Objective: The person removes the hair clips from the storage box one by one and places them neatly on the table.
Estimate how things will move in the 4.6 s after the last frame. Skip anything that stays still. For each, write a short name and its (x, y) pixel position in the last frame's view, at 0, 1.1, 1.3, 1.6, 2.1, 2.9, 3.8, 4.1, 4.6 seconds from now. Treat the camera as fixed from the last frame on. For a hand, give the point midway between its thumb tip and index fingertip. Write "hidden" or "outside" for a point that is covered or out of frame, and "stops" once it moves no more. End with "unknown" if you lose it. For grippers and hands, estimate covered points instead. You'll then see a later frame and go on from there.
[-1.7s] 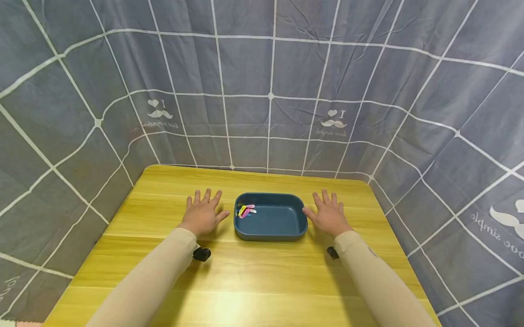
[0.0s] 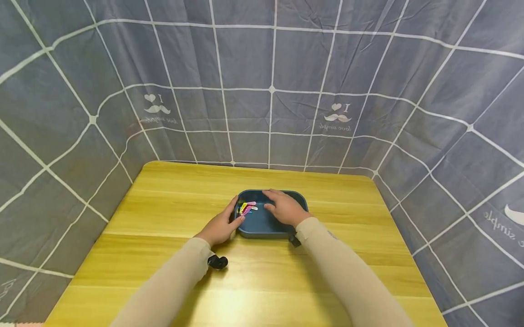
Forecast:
white hair clip: (254, 208) (254, 208) (254, 208) (252, 210) (250, 213) (250, 213) (254, 209) (256, 206) (261, 198)
right hand: (261, 199) (248, 202) (246, 204) (246, 207) (245, 214) (246, 214) (249, 209) (251, 207) (257, 198)

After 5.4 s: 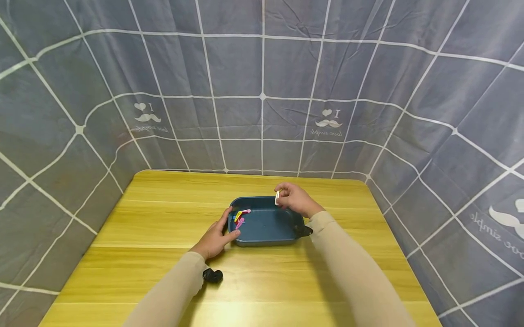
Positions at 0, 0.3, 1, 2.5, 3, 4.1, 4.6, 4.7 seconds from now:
white hair clip: (277, 197) (287, 196) hidden (313, 207) (310, 210) stops
right hand: (272, 197) (282, 198) (300, 198) (309, 208) (306, 211) stops

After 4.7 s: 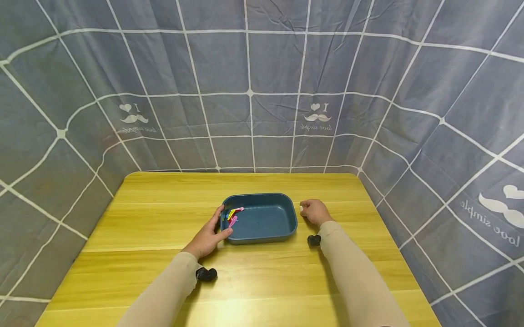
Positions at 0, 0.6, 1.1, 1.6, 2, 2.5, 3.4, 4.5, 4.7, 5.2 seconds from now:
right hand: (298, 209) (298, 209) (298, 209) (300, 208) (302, 199) (280, 191) (241, 202) (228, 217) stops

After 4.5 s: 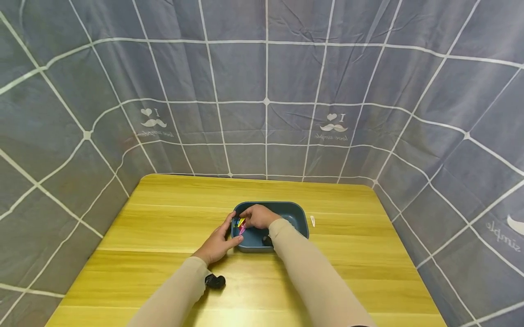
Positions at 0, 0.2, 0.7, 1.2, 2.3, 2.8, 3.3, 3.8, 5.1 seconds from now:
yellow hair clip: (242, 222) (242, 223) (243, 224) (243, 225) (243, 225) (245, 223) (249, 218) (261, 207) (308, 202)
right hand: (239, 223) (239, 224) (240, 225) (239, 225) (240, 224) (241, 221) (243, 218) (255, 206) (304, 198)

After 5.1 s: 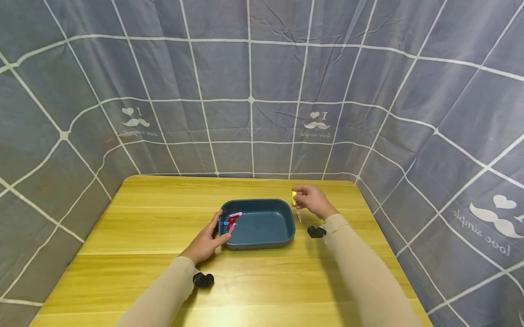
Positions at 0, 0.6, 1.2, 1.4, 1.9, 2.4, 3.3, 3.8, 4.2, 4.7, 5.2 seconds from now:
yellow hair clip: (294, 198) (310, 205) (311, 211) (311, 214) (309, 214) (306, 214) stops
right hand: (290, 194) (307, 202) (308, 208) (308, 210) (306, 213) stops

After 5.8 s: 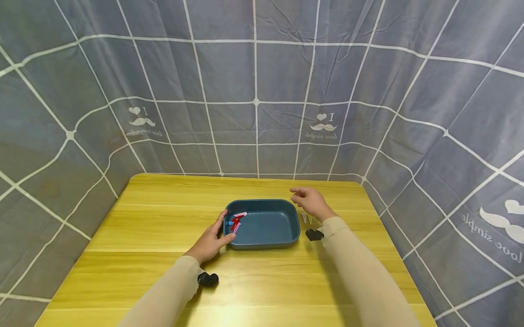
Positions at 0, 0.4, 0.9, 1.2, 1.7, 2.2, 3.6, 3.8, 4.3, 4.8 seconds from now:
right hand: (287, 195) (264, 198) (244, 205) (238, 211) (233, 217) (228, 224) (231, 228) (231, 227) (234, 224) (238, 216)

